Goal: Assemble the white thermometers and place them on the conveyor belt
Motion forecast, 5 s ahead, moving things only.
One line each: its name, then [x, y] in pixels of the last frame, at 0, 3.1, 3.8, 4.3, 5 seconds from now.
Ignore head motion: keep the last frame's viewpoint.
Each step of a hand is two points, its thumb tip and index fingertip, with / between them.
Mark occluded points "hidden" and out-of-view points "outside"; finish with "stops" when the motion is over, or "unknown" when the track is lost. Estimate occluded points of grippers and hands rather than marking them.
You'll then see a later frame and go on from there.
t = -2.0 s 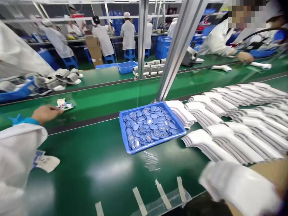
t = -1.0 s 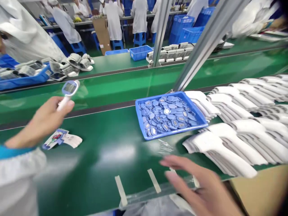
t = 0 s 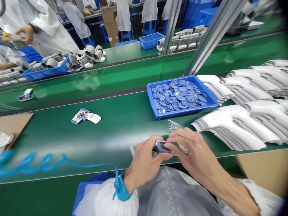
open thermometer body with blue display: [162, 147] [144, 150] [150, 137] [145, 138] [155, 142]
white thermometer shell half: hidden [144, 145] [192, 128] [161, 145] [156, 146]
left hand: [170, 153]/[165, 146] [152, 149]/[149, 137] [143, 131]/[147, 131] [153, 141]/[150, 135] [159, 151]/[154, 137]
right hand: [168, 142]/[166, 146] [154, 138]/[151, 144] [181, 136]/[185, 136] [170, 145]/[166, 137] [156, 154]/[156, 146]

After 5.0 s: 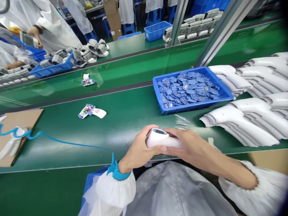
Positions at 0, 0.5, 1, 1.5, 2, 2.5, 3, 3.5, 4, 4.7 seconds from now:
open thermometer body with blue display: [161, 136] [162, 135] [157, 142] [156, 141] [152, 143] [146, 133] [146, 126] [147, 126] [152, 124] [156, 127]
white thermometer shell half: [162, 141] [161, 139] [156, 138] [154, 145] [152, 144] [146, 133] [146, 124] [147, 124] [153, 122] [157, 124]
open thermometer body with blue display: [88, 80] [88, 80] [88, 80] [88, 80] [88, 80] [88, 80] [88, 80] [124, 67] [112, 99] [112, 99]
blue oval battery cover: hidden hidden hidden hidden hidden hidden hidden hidden [178, 98] [168, 124]
left hand: [166, 146]/[161, 131] [165, 146]/[153, 140] [154, 143]/[146, 131] [145, 147]/[145, 132] [157, 143]/[156, 139] [150, 137]/[147, 130] [121, 79]/[122, 75] [117, 78]/[116, 77] [155, 126]/[151, 115] [150, 127]/[151, 127]
right hand: [163, 148]/[163, 141] [164, 146]/[159, 130] [152, 136]/[150, 143] [154, 154]/[147, 136] [134, 119]/[146, 132] [137, 110]/[143, 124] [158, 113]/[154, 116] [168, 91]/[167, 91] [178, 98]/[173, 95] [166, 124]/[158, 117]

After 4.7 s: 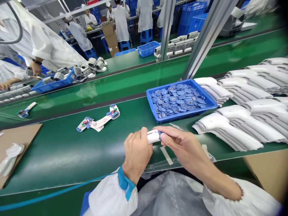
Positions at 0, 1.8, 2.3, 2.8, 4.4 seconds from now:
open thermometer body with blue display: [151, 137] [109, 117] [137, 85] stops
white thermometer shell half: [151, 136] [107, 116] [102, 84] stops
open thermometer body with blue display: [109, 115] [109, 115] [116, 115] [148, 142] [159, 138]
blue oval battery cover: [160, 135] [130, 104] hidden hidden hidden
left hand: [146, 137]/[147, 138] [106, 108]/[105, 118] [120, 123]/[115, 122] [154, 146]/[149, 140] [156, 135]/[159, 134]
right hand: [158, 135]/[152, 128] [157, 144]/[156, 134] [131, 130]/[129, 134] [156, 147]/[150, 139] [212, 139]/[217, 129]

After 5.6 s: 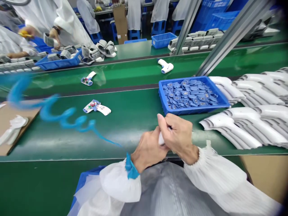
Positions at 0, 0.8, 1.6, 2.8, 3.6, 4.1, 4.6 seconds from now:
open thermometer body with blue display: [162, 138] [141, 114] [159, 113] [162, 128] [156, 124] [139, 48] [139, 48]
white thermometer shell half: [162, 139] [142, 112] [159, 112] [164, 127] [157, 125] [139, 46] [139, 46]
open thermometer body with blue display: [88, 79] [88, 79] [88, 79] [88, 79] [88, 79] [88, 79] [148, 60]
blue oval battery cover: hidden hidden [165, 111] hidden [169, 133] hidden hidden
left hand: [168, 142]/[165, 136] [136, 121]/[137, 119] [162, 119]/[162, 117] [153, 114]/[150, 123] [140, 111]/[134, 119] [134, 64]/[130, 67] [149, 60]/[145, 65]
right hand: [161, 115]/[170, 132] [174, 97]/[173, 99] [166, 108]/[160, 105] [165, 131]/[161, 131] [165, 131]/[161, 126] unknown

